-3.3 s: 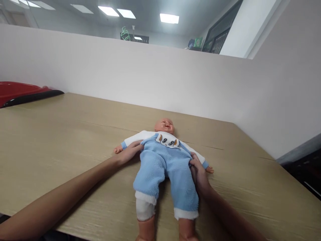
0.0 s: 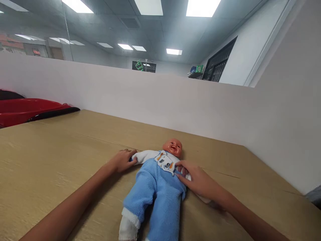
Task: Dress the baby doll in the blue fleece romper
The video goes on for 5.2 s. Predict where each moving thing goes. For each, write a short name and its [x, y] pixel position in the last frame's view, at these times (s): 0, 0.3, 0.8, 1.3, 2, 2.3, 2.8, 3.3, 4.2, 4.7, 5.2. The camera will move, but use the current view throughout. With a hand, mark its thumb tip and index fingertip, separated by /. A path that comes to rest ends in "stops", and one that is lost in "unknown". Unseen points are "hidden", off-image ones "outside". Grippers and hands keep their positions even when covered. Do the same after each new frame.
left hand: [137, 159]/[137, 157] [140, 158]/[144, 151] [185, 182]/[185, 178] [188, 185]/[188, 184] [185, 177]/[186, 176] [181, 165]/[181, 164] [183, 171]/[182, 170] [180, 173]/[181, 172] [183, 166]/[180, 161] [176, 157]/[175, 155] [174, 155]/[174, 154]
right hand: [177, 173]/[174, 169] [207, 197]/[204, 196] [214, 193]/[218, 191] [191, 165]/[195, 169] [190, 151]/[193, 154] [198, 177]/[201, 178] [197, 171]/[206, 164] [176, 152]/[175, 161] [187, 166]/[188, 166] unknown

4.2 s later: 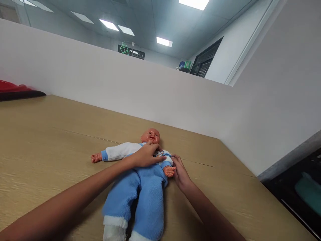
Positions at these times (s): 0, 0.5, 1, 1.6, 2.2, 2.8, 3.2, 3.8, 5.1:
baby doll in white top: [146, 159] [145, 160] [144, 160] [145, 160] [147, 161] [158, 159] [160, 159] [158, 160] [147, 150]
blue fleece romper: [141, 183] [139, 185] [135, 184] [135, 184] [137, 184] [158, 180] [159, 180] [156, 181] [133, 177]
left hand: [165, 159]/[163, 154] [159, 150]/[159, 148] [158, 148]/[157, 147] [155, 149]/[157, 146] [157, 148]/[155, 147] [145, 172]/[155, 159] [151, 179]/[162, 167] [186, 175]/[186, 160] [147, 119]/[147, 119]

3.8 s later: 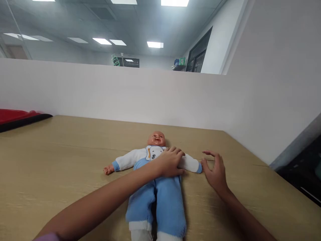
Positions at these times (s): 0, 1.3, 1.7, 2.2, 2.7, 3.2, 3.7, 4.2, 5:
baby doll in white top: [157, 162] [144, 154] [134, 153] [135, 154] [134, 154] [136, 154] [135, 156] [135, 156] [135, 159]
blue fleece romper: [156, 183] [130, 182] [120, 179] [120, 181] [121, 182] [121, 183] [121, 186] [123, 188] [123, 190]
left hand: [186, 173]/[185, 158] [137, 124]/[139, 123] [128, 126]/[132, 126] [130, 145]/[129, 142] [123, 152]/[123, 154] [129, 148]/[127, 147] [128, 152]/[128, 154] unknown
right hand: [204, 158]/[205, 153] [166, 169]/[164, 164] [138, 160]/[141, 152] [139, 161]/[145, 156] [142, 158]/[144, 152] [143, 154]/[147, 152] [143, 156]/[141, 150] [143, 153]/[141, 145] [151, 176]/[153, 166]

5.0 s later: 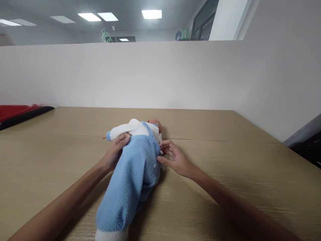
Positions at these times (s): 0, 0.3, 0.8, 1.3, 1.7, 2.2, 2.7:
blue fleece romper: [132, 173] [127, 175] [124, 176] [125, 177] [127, 178] [130, 175] [133, 176]
left hand: [131, 137]/[129, 143] [126, 137]/[123, 143] [128, 138]/[124, 142] [128, 138]/[125, 143] [128, 139]/[123, 145] [130, 140]/[128, 145] [133, 139]/[137, 135]
right hand: [159, 160]/[160, 150] [154, 163]/[155, 153] [152, 164]/[154, 156] [151, 169]/[151, 161] [152, 162]/[151, 157] [159, 152]/[161, 153] [170, 145]/[171, 149]

